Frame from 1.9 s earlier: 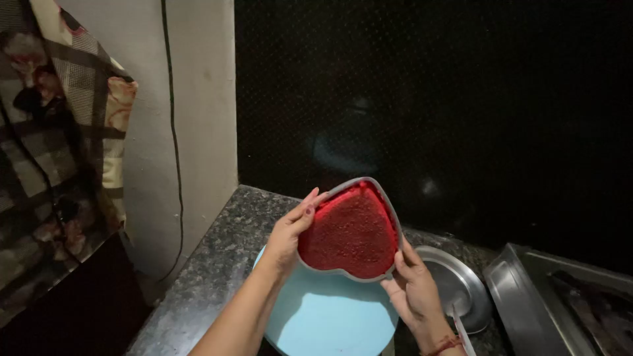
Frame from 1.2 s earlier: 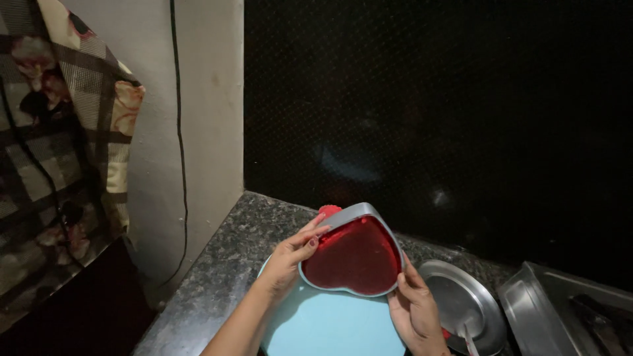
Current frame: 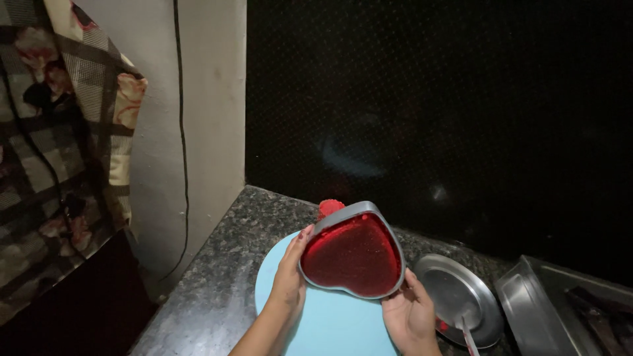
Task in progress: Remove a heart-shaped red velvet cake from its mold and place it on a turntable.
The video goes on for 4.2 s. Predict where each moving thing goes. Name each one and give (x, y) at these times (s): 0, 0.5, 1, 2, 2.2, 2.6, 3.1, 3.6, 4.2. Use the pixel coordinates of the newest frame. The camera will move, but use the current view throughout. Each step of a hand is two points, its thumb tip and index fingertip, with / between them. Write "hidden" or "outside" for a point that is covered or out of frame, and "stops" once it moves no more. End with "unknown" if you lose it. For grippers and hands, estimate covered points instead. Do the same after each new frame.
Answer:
heart-shaped metal mold with red velvet cake: (352, 251) (352, 251) (353, 254) (349, 278) stops
left hand: (298, 234)/(313, 227) (295, 226)/(317, 226) (303, 213)/(317, 223) (314, 234)/(318, 229) stops
right hand: (410, 272)/(396, 262) (410, 263)/(393, 253) (404, 238)/(396, 238) (389, 246)/(372, 242) (391, 247)/(373, 242) stops

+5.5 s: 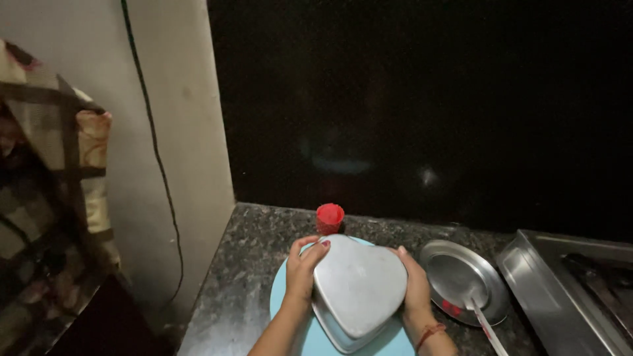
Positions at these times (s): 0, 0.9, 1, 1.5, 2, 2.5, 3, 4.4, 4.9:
heart-shaped metal mold with red velvet cake: (358, 290) (360, 289) (362, 289) (361, 286) (363, 288) (364, 288) (366, 286) (367, 288) (370, 284)
right hand: (405, 246)/(383, 248) (387, 268)/(405, 233) (393, 257)/(422, 222) (352, 288)/(390, 230) (346, 300)/(377, 245) (341, 318)/(376, 257) (344, 333)/(371, 265) (400, 271)/(397, 277) (409, 264)/(402, 274)

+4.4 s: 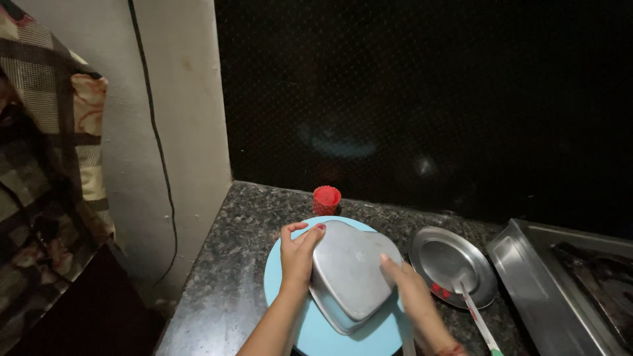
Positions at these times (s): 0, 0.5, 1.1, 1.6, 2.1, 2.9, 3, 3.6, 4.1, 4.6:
heart-shaped metal mold with red velvet cake: (354, 274) (357, 270) (363, 264) (361, 265) (354, 270) (348, 266) (350, 265) (358, 265) (361, 261) (354, 263)
left hand: (318, 230)/(304, 225) (319, 219)/(309, 228) (325, 218)/(319, 223) (330, 221)/(331, 228) (323, 235)/(318, 225) (315, 232)/(317, 220) (315, 233)/(319, 221) (311, 215)/(322, 215) (308, 220)/(304, 207) (293, 223)/(297, 216)
right hand: (388, 259)/(385, 265) (398, 252)/(390, 263) (397, 243)/(391, 244) (398, 241)/(390, 240) (411, 226)/(410, 228) (355, 269)/(378, 222) (373, 239)/(394, 201) (404, 244)/(391, 267) (412, 256)/(408, 284) (406, 273)/(402, 317)

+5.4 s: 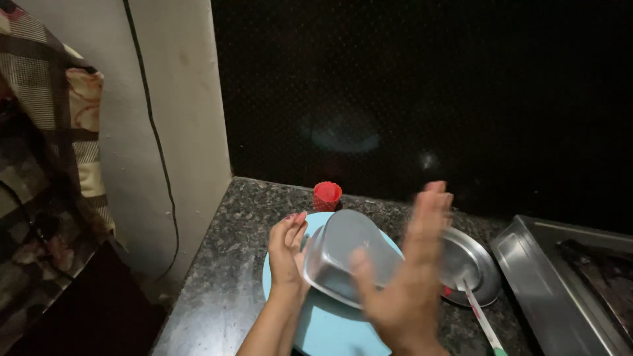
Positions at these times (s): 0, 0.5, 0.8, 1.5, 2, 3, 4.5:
heart-shaped metal mold with red velvet cake: (352, 258) (351, 260) (352, 259) (359, 264) (360, 260) (358, 249) (362, 248)
left hand: (286, 221)/(293, 218) (291, 224)/(298, 221) (295, 227)/(300, 224) (325, 240)/(310, 234) (336, 240)/(312, 230) (329, 238)/(305, 221) (333, 220)/(320, 205)
right hand: (361, 249)/(430, 198) (361, 259)/(432, 207) (331, 266)/(381, 201) (396, 263)/(399, 272) (401, 263)/(393, 264) (405, 250)/(402, 249) (405, 244)/(391, 239)

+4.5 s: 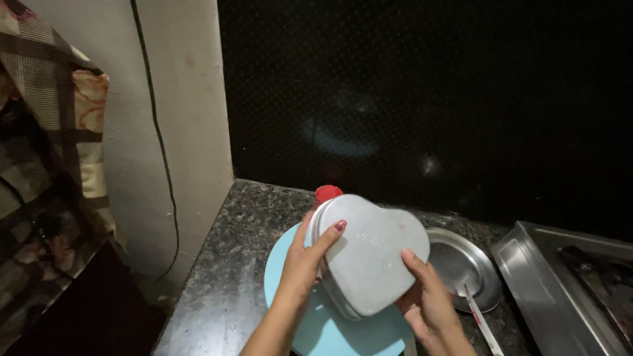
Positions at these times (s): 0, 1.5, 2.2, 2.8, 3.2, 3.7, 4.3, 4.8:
heart-shaped metal mold with red velvet cake: (368, 254) (359, 255) (371, 256) (361, 263) (362, 262) (364, 272) (371, 263) (364, 259)
left hand: (339, 226)/(325, 209) (301, 235)/(309, 224) (299, 235)/(329, 230) (292, 231)/(326, 225) (291, 226)/(325, 221) (293, 228)/(331, 226) (302, 224)/(330, 221) (297, 222)/(327, 218)
right hand: (412, 252)/(397, 245) (469, 262)/(482, 256) (507, 252)/(461, 243) (474, 241)/(404, 226) (467, 240)/(400, 227) (439, 244)/(395, 243) (501, 238)/(447, 228) (532, 259)/(489, 243)

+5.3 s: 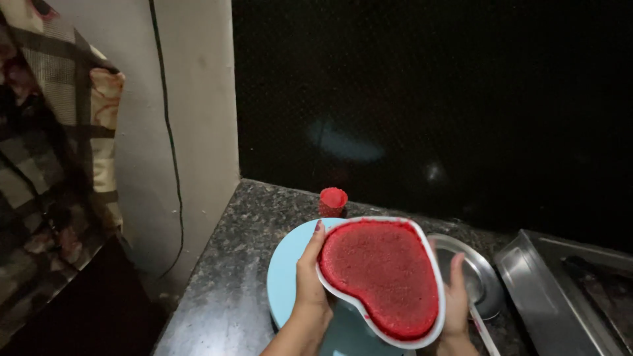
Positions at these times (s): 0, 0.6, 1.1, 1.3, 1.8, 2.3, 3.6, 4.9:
heart-shaped metal mold with red velvet cake: (382, 278) (367, 253) (365, 252) (371, 253) (364, 268) (360, 270) (367, 264) (393, 243)
left hand: (317, 226)/(345, 229) (321, 217)/(340, 216) (338, 241)/(339, 220) (346, 256)/(342, 216) (349, 305)/(322, 226) (342, 252)/(314, 219) (333, 225)/(332, 228) (327, 214)/(335, 185)
right hand: (471, 256)/(423, 242) (432, 256)/(395, 249) (434, 239)/(409, 233) (437, 238)/(415, 235) (409, 244)/(394, 253) (396, 257)/(398, 237) (406, 249)/(398, 240) (483, 229)/(443, 221)

